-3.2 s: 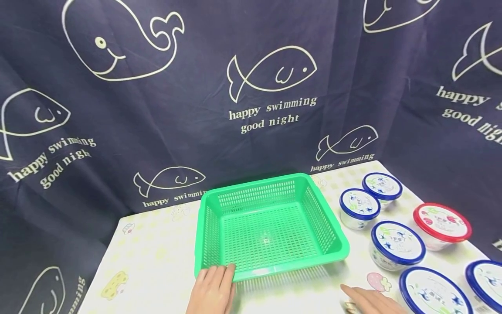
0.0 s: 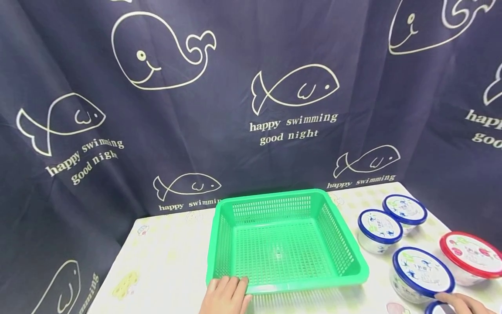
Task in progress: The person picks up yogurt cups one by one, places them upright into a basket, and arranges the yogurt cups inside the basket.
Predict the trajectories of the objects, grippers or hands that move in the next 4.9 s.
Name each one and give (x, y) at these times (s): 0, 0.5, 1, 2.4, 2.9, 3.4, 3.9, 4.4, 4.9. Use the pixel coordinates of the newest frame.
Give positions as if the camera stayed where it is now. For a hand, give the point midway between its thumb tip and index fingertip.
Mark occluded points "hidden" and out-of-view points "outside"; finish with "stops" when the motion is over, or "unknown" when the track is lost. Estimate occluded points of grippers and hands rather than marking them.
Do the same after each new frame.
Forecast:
yogurt cup with blue-rimmed lid: hidden hidden (426, 299) (381, 264) (359, 243) (355, 233) (341, 225) (326, 220) (313, 213)

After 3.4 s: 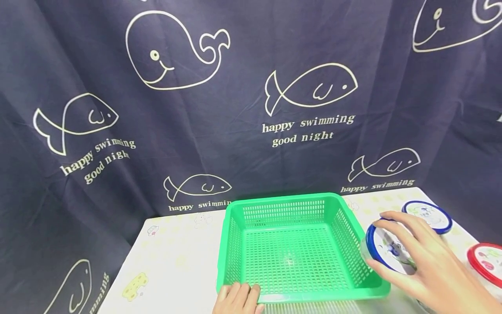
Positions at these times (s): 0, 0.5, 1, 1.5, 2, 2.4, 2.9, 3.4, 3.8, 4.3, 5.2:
yogurt cup with blue-rimmed lid: (390, 249) (376, 242) (354, 233) (338, 225) (335, 223) (331, 221) (331, 220) (329, 220) (326, 217) (323, 216) (321, 216)
right hand: (377, 248) (362, 239) (341, 231) (327, 223) (326, 221) (322, 218) (321, 215) (319, 216) (317, 216) (314, 214) (312, 215)

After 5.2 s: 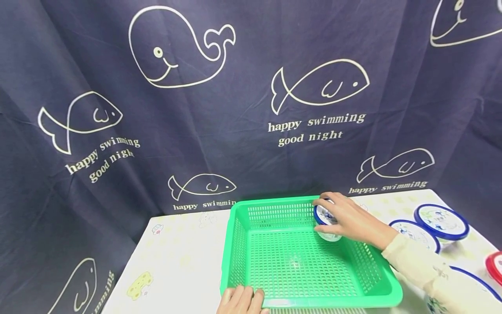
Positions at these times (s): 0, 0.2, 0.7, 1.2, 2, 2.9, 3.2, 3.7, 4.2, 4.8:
right hand: (319, 218) (318, 220) (316, 226) (319, 223) (342, 207) (374, 211) (380, 215) (388, 222) (394, 228) (395, 234)

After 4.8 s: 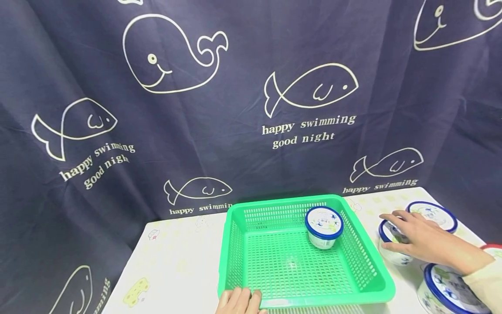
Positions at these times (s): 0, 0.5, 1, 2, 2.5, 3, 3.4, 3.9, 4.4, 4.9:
yogurt cup with blue-rimmed lid: (400, 242) (400, 243) (401, 243) (400, 237) (398, 235) (400, 228) (400, 225) stops
right hand: (387, 232) (387, 233) (387, 234) (388, 231) (387, 229) (389, 224) (391, 221) stops

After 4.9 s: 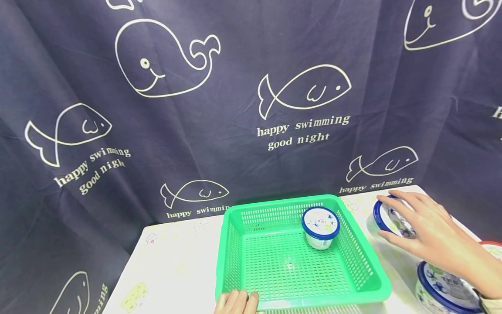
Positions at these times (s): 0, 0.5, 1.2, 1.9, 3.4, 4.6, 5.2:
yogurt cup with blue-rimmed lid: (394, 220) (391, 223) (387, 225) (380, 229) (350, 247) (344, 257) (340, 263)
right hand: (385, 218) (383, 221) (377, 225) (368, 229) (342, 247) (330, 256) (327, 263)

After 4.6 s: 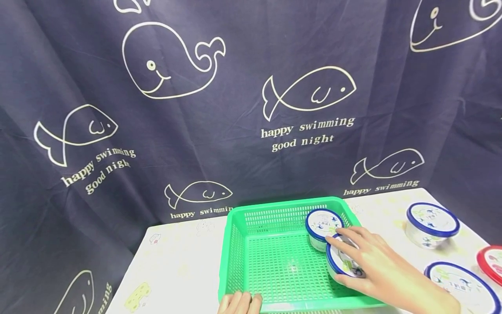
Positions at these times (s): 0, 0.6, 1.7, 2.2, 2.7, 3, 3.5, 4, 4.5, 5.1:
yogurt cup with blue-rimmed lid: (348, 260) (344, 266) (342, 269) stops
right hand: (334, 258) (331, 266) (329, 268) (331, 270) (334, 265) (337, 263) (341, 262) (348, 261) (360, 260) (380, 259)

